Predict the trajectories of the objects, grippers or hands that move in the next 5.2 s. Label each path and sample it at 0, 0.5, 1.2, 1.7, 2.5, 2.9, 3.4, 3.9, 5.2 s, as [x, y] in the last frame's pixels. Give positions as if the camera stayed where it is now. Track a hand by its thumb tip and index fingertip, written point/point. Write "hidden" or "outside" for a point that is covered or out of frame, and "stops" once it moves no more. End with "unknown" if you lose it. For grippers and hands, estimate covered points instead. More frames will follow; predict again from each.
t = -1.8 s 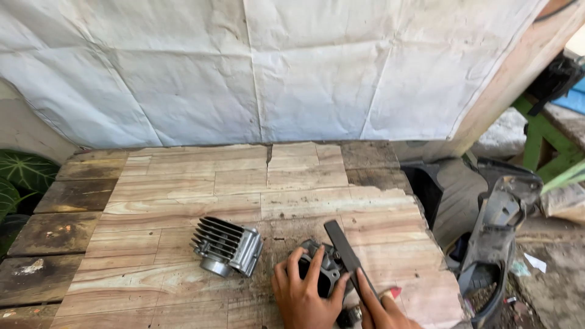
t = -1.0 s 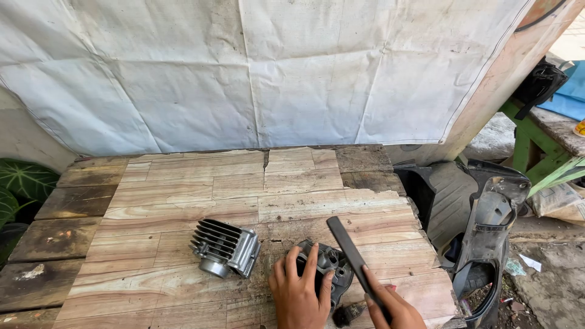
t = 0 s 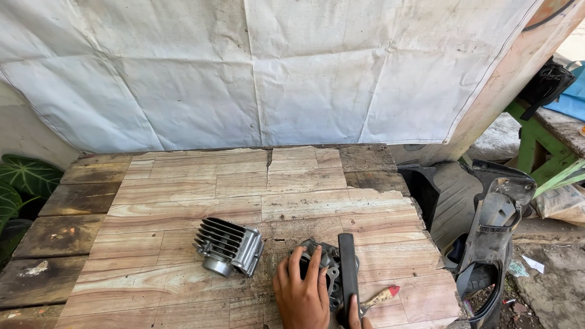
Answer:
dark wire brush: [349, 275] [351, 277] [355, 252] [375, 250] [361, 260] [367, 261] [366, 262] [363, 269] [362, 254]
right hand: [346, 315]/[355, 297] [342, 317]/[358, 290] [352, 309]/[362, 274] [369, 295]/[381, 262] [359, 319]/[370, 282] [360, 316]/[368, 282] [360, 319]/[367, 286] [348, 327]/[364, 289] [350, 315]/[364, 274]

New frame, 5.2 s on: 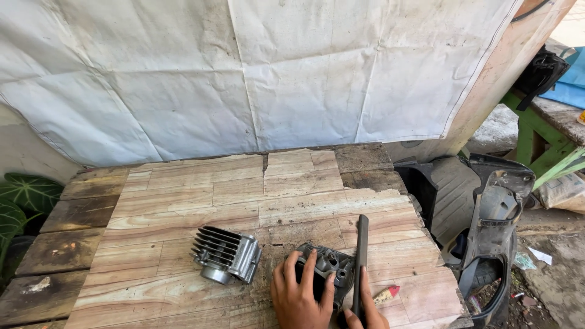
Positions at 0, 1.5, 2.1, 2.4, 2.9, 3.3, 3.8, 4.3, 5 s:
dark wire brush: [361, 255] [362, 259] [365, 265] [360, 270] [360, 253] [372, 276] [383, 255] [369, 258] [370, 258]
right hand: [351, 317]/[363, 275] [351, 319]/[364, 277] [354, 324]/[367, 286] [347, 324]/[365, 292] [355, 314]/[365, 272] [360, 327]/[374, 290] [369, 312]/[385, 278] [368, 319]/[374, 278] [366, 311]/[380, 278]

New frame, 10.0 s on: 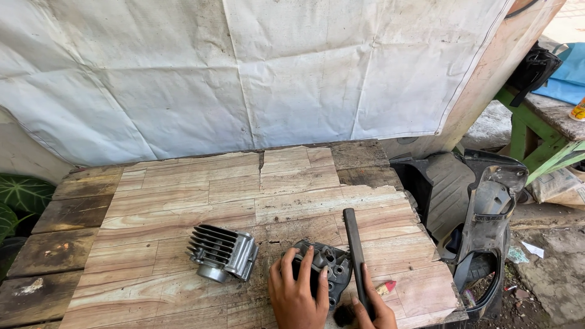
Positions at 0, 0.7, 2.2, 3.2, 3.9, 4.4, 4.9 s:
dark wire brush: [356, 249] [360, 263] [359, 255] [355, 249] [358, 257] [360, 268] [358, 243]
right hand: [356, 305]/[364, 271] [341, 317]/[362, 283] [346, 310]/[361, 275] [348, 307]/[360, 272] [350, 312]/[365, 281] [347, 323]/[364, 290] [354, 293]/[365, 259]

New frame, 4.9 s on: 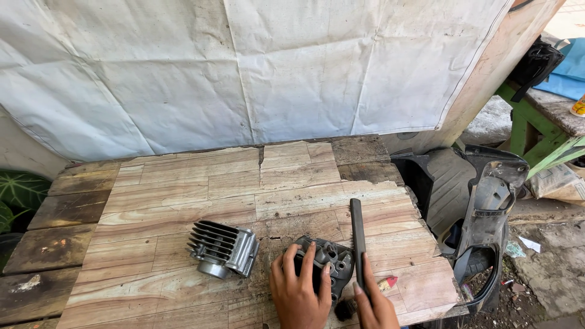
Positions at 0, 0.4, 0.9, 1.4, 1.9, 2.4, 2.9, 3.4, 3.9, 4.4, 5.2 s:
dark wire brush: [359, 239] [367, 260] [363, 231] [349, 247] [362, 259] [358, 240] [361, 267] [358, 264] [360, 250] [357, 241] [362, 257]
left hand: [325, 268]/[314, 247] [326, 268]/[314, 246] [326, 268]/[314, 247] [327, 270]/[315, 246] [326, 268]/[315, 248] [326, 268]/[315, 247] [327, 268]/[314, 247] [325, 269]/[314, 247] [326, 268]/[314, 248] [326, 268]/[315, 248] [336, 273]/[314, 248]
right hand: [355, 290]/[366, 255] [360, 319]/[373, 282] [361, 280]/[368, 246] [353, 304]/[358, 271] [356, 314]/[367, 279] [353, 291]/[362, 257] [357, 312]/[371, 279] [344, 317]/[363, 283] [353, 307]/[368, 270] [351, 292]/[363, 257] [351, 312]/[368, 277]

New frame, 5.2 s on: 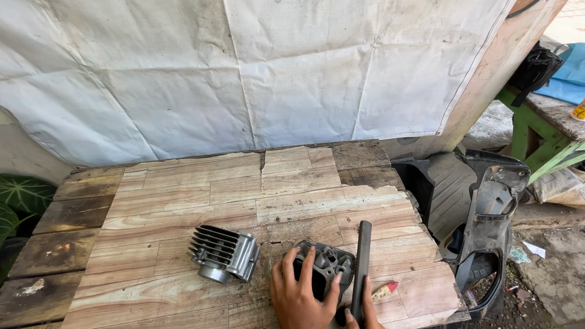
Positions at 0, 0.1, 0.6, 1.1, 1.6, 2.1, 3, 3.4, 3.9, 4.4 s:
right hand: [352, 317]/[369, 282] [353, 318]/[369, 283] [360, 314]/[371, 280] [359, 314]/[368, 278] [352, 310]/[364, 277] [360, 309]/[372, 274] [356, 310]/[368, 279] [360, 309]/[371, 276] stops

